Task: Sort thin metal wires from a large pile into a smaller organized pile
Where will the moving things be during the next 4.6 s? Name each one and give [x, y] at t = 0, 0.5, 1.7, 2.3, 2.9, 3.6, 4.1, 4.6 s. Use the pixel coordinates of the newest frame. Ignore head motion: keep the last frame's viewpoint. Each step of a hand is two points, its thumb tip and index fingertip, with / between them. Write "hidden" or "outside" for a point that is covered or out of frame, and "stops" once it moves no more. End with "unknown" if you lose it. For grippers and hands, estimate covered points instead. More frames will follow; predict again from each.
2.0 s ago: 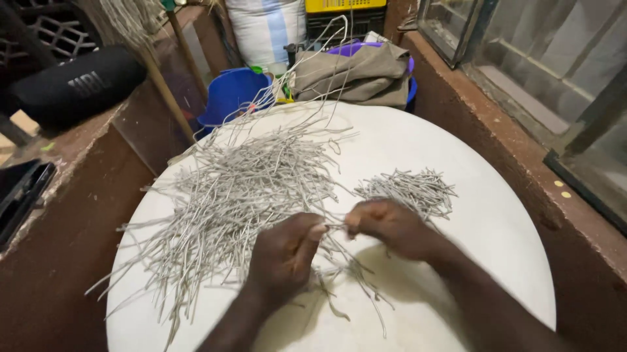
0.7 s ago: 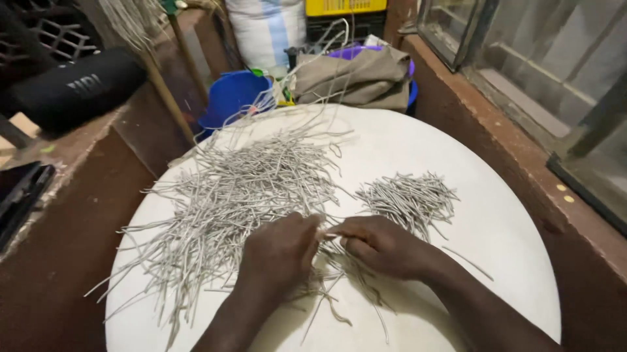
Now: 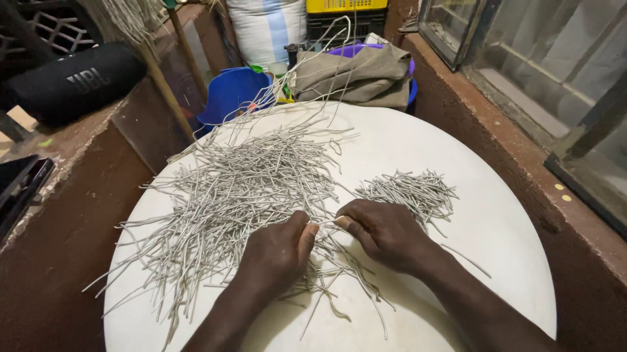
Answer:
small bunch of bent metal wires: [326, 224] [329, 217] [319, 216] [336, 241] [331, 212] [329, 201] [332, 234] [334, 210]
left hand: [315, 229]/[305, 230] [335, 231]/[331, 229] [309, 225]/[315, 204] [309, 256]/[331, 234] [334, 234]/[325, 198] [322, 227]/[324, 193] [313, 253]/[335, 228] [343, 239]/[327, 203]
right hand: [341, 220]/[340, 223] [341, 212]/[335, 231] [338, 210]/[326, 227] [350, 245]/[342, 264] [342, 210]/[326, 230] [343, 204]/[332, 218] [343, 237]/[349, 252] [343, 209]/[330, 222]

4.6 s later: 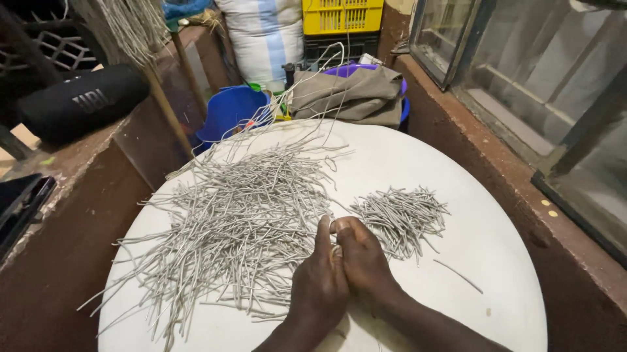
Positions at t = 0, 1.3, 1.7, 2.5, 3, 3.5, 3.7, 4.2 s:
small bunch of bent metal wires: [331, 224] [323, 229] [332, 237] [319, 240] [322, 240] [334, 248] [320, 245] [321, 249]
left hand: [340, 253]/[325, 216] [308, 236]/[302, 242] [335, 253]/[328, 273] [309, 249]/[301, 255] [309, 264]/[314, 249] [331, 261]/[328, 259] [285, 244]/[295, 230] [322, 259]/[320, 238]
right hand: [341, 222]/[328, 235] [344, 227]/[336, 233] [342, 219]/[332, 235] [339, 225]/[331, 235] [341, 232]/[326, 239] [337, 216]/[326, 230] [345, 244]/[336, 254] [326, 223]/[318, 243]

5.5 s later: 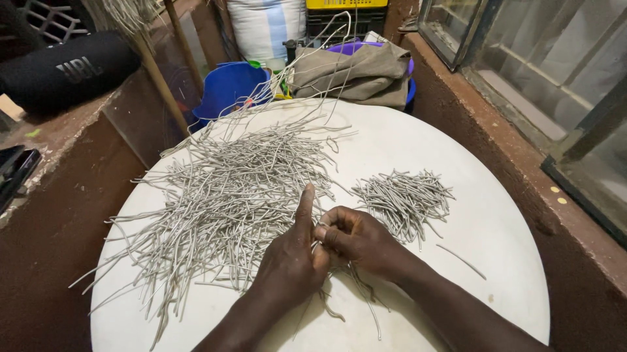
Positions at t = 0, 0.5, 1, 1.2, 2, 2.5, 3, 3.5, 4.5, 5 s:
small bunch of bent metal wires: [316, 242] [409, 170] [400, 187] hidden hidden hidden hidden hidden hidden hidden
slightly curved metal wire: [461, 260] [461, 260] [461, 260] [461, 260] [461, 260] [461, 260] hidden hidden [450, 248] [417, 204]
small pile of short wires: [404, 200] [404, 200] [404, 200] [404, 200] [391, 205] [404, 200] [387, 202] [391, 196] stops
left hand: [320, 252]/[308, 186] [297, 214]/[303, 190] [323, 232]/[329, 210] [348, 235]/[361, 205] [324, 249]/[321, 252] [321, 248]/[322, 241] [314, 245]/[319, 249] [318, 245]/[324, 246] [302, 239]/[326, 220] [284, 215]/[305, 195]
right hand: [317, 231]/[322, 237] [408, 172]/[411, 170] [401, 192]/[403, 181] [409, 168]/[411, 163] [391, 188]/[405, 164] [325, 208]/[326, 193] [386, 201]/[410, 164] [374, 212]/[387, 174] [468, 257]/[475, 264] [417, 186]/[431, 191]

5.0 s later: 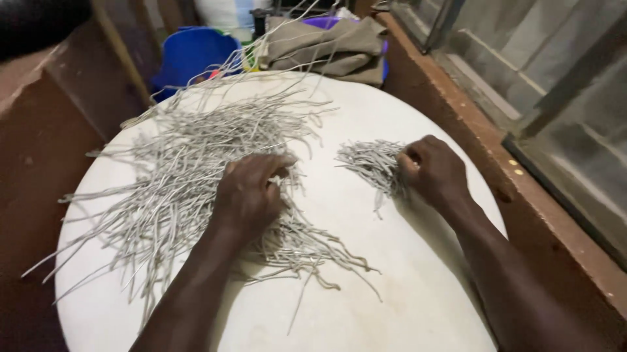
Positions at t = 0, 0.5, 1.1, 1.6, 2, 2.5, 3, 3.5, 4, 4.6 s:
wavy metal wire: [348, 253] [346, 238] [394, 175] hidden hidden hidden hidden hidden hidden hidden
thin metal wire: [361, 279] [361, 279] [361, 279] [356, 261] [401, 179] hidden hidden hidden hidden hidden
short straight metal wire: hidden hidden hidden hidden hidden [321, 232] [326, 198] [305, 202] [324, 203] [332, 211]
left hand: [269, 185]/[291, 164] [270, 183]/[293, 169] [265, 184]/[289, 171] [268, 192]/[291, 168] [266, 181]/[290, 164] [254, 174]/[276, 154] [249, 175]/[273, 154] [282, 209]/[297, 208] [263, 204]/[281, 195] [264, 204]/[280, 202]
right hand: [397, 155]/[409, 160] [372, 242]/[382, 251] [391, 169]/[412, 176] [379, 272]/[382, 274] [399, 164]/[409, 171] [322, 225]/[330, 218] [343, 208]/[348, 217] [306, 216]/[321, 214] [342, 214]/[351, 214] [344, 220]/[352, 217]

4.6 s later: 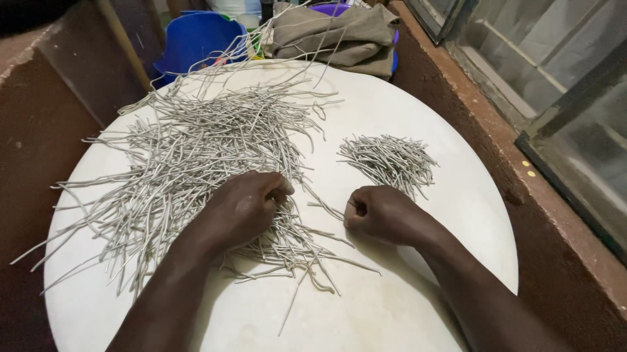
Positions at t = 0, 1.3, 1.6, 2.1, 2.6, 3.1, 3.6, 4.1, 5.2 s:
short straight metal wire: [335, 212] [376, 179] hidden hidden hidden hidden hidden hidden hidden
thin metal wire: [330, 236] [330, 236] [330, 236] [332, 236] [329, 236] [322, 236] [322, 235] [335, 222] [401, 160]
left hand: [265, 203]/[281, 201] [267, 198]/[285, 194] [264, 195]/[285, 185] [258, 191]/[279, 183] [286, 203]/[302, 195] [282, 201]/[297, 199] [278, 198]/[296, 193] [278, 198]/[296, 194] [279, 199]/[299, 188]
right hand: [347, 222]/[355, 220] [375, 182]/[381, 189] [356, 233]/[363, 232] [355, 248]/[369, 245] [350, 246]/[363, 245] [334, 241]/[348, 241] [331, 241]/[341, 240] [350, 227]/[358, 232] [412, 164]/[410, 163]

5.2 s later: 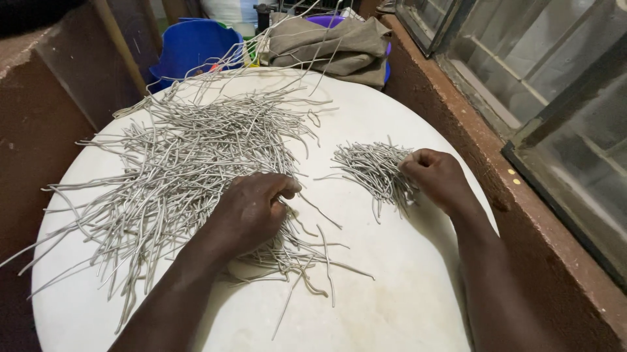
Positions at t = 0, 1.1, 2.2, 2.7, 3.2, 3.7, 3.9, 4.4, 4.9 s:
thin metal wire: [327, 266] [327, 266] [330, 264] [384, 184] hidden hidden hidden hidden hidden
thin metal wire: hidden hidden [349, 278] [349, 278] [349, 278] [349, 278] [349, 278] [349, 278] [327, 276]
left hand: [275, 202]/[295, 191] [269, 176]/[272, 153] [278, 194]/[297, 182] [295, 227]/[316, 216] [297, 241]/[297, 238] [298, 209]/[298, 202] stops
right hand: [405, 170]/[402, 170] [318, 216]/[312, 208] [331, 262]/[344, 258] [382, 173]/[399, 178] [330, 268]/[344, 265] [335, 258]/[345, 247] [334, 281]/[346, 258] [344, 258]/[358, 258] [357, 288]/[364, 289]

